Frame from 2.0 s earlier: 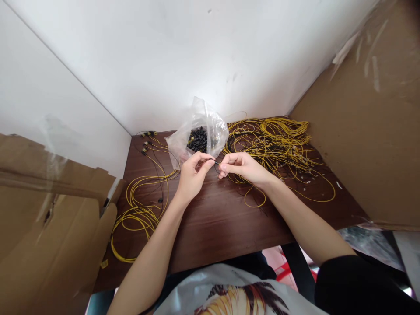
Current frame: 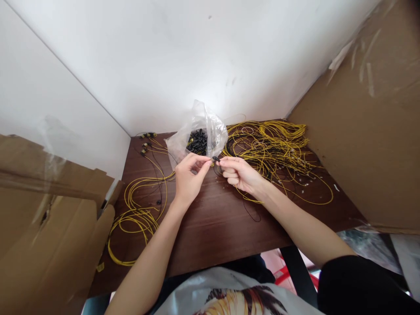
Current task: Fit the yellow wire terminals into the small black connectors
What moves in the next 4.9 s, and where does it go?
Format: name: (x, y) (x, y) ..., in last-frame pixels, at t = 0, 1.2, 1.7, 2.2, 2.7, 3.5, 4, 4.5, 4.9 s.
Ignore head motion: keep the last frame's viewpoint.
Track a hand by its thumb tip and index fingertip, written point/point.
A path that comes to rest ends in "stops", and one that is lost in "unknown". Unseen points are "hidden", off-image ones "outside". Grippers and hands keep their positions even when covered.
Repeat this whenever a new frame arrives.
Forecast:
left hand: (211, 163)/(212, 162) (208, 162)/(205, 150) (208, 162)/(206, 150) (209, 164)/(210, 151) (210, 164)/(210, 151) (209, 164)/(208, 149) (209, 164)/(208, 149) (209, 164)/(207, 149) (209, 164)/(205, 147)
right hand: (219, 163)/(221, 164) (215, 166)/(214, 165) (216, 170)/(214, 167) (220, 166)/(217, 167) (217, 165)/(216, 167) (217, 162)/(213, 165) (217, 162)/(212, 165) (216, 162)/(211, 166) (215, 164)/(211, 169)

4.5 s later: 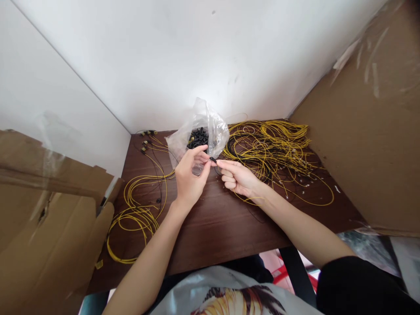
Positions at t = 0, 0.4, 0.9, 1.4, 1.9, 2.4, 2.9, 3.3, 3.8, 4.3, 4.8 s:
yellow wire with black lead: (243, 198) (243, 198) (240, 191) (239, 192) (237, 193) (237, 193) (237, 193) (236, 193) (236, 191) (234, 188) (233, 188)
left hand: (210, 163)/(208, 148) (210, 163)/(206, 146) (213, 165)/(210, 146) (214, 163)/(216, 164) (214, 164)/(216, 165) (214, 163)/(215, 164) (214, 163)/(216, 165) (214, 163)/(216, 156) (213, 162)/(216, 156) (217, 164)/(216, 161) (218, 166)/(217, 163)
right hand: (217, 161)/(212, 165) (216, 163)/(211, 168) (218, 162)/(216, 159) (219, 161)/(217, 160) (218, 163)/(217, 162) (218, 162)/(217, 161) (218, 163)/(216, 161) (218, 162)/(215, 163) (221, 158)/(218, 159) (220, 162)/(220, 160) (219, 162)/(220, 163)

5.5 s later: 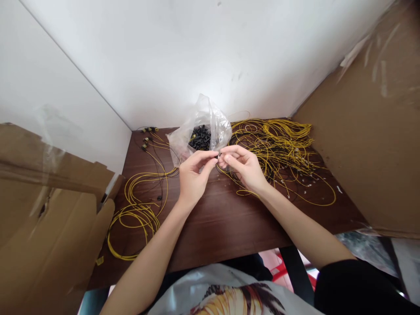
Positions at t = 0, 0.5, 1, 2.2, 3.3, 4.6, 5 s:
small black connector: (219, 155) (212, 156) (207, 153) (206, 149) (213, 155) (216, 157) (217, 158)
yellow wire with black lead: (236, 185) (237, 186) (240, 184) (228, 177) (221, 190) (225, 193) (224, 193)
left hand: (217, 161)/(219, 155) (214, 157)/(214, 151) (209, 154)/(206, 147) (209, 153)/(208, 151) (213, 157)/(213, 155) (217, 158)/(216, 152) (220, 161)/(218, 155)
right hand: (223, 159)/(221, 155) (216, 167)/(218, 171) (217, 167)/(217, 170) (218, 160)/(215, 164) (225, 153)/(223, 150) (223, 158)/(224, 154) (220, 162)/(221, 156)

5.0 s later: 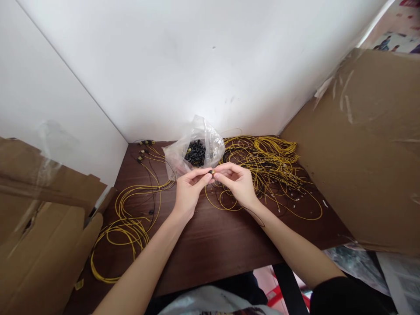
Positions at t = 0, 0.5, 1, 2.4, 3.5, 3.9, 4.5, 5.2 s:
small black connector: (211, 172) (211, 173) (211, 174) (212, 176) (199, 211) (199, 211) hidden hidden
yellow wire with black lead: (217, 207) (218, 208) (218, 208) (219, 209) (222, 221) (219, 228) (219, 205) (218, 205)
left hand: (214, 176)/(212, 170) (214, 177)/(213, 171) (214, 177)/(213, 173) (214, 179)/(216, 175) (213, 176)/(215, 173) (202, 171)/(204, 167) (204, 169)/(208, 172) (217, 179)/(208, 181)
right hand: (214, 176)/(215, 171) (214, 177)/(214, 173) (215, 177)/(213, 175) (214, 179)/(215, 176) (214, 178)/(211, 176) (206, 195)/(202, 190) (207, 188)/(207, 189) (221, 155)/(218, 153)

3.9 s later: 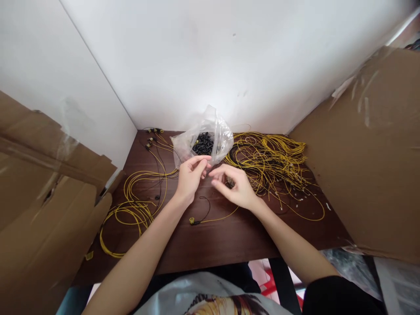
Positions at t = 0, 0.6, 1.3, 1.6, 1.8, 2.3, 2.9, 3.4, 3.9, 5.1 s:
yellow wire with black lead: (222, 218) (224, 196) (223, 195) (221, 200) (220, 201) (208, 195) (212, 196) (210, 188) stops
small black connector: hidden hidden hidden hidden hidden (205, 142) (217, 150) (202, 145) hidden hidden
left hand: (209, 162)/(211, 158) (212, 159)/(215, 163) (224, 170)/(215, 172) (229, 180)/(220, 180) (227, 177)/(218, 178) (216, 168)/(214, 165) (214, 165)/(217, 161) (207, 166)/(211, 163) (206, 168)/(208, 165) (203, 167)/(205, 164)
right hand: (211, 185)/(208, 180) (213, 178)/(213, 179) (231, 146)/(227, 145) (206, 141)/(199, 146) (206, 142)/(200, 146) (205, 142)/(204, 140) (219, 155)/(220, 150) (204, 146)/(200, 145) unknown

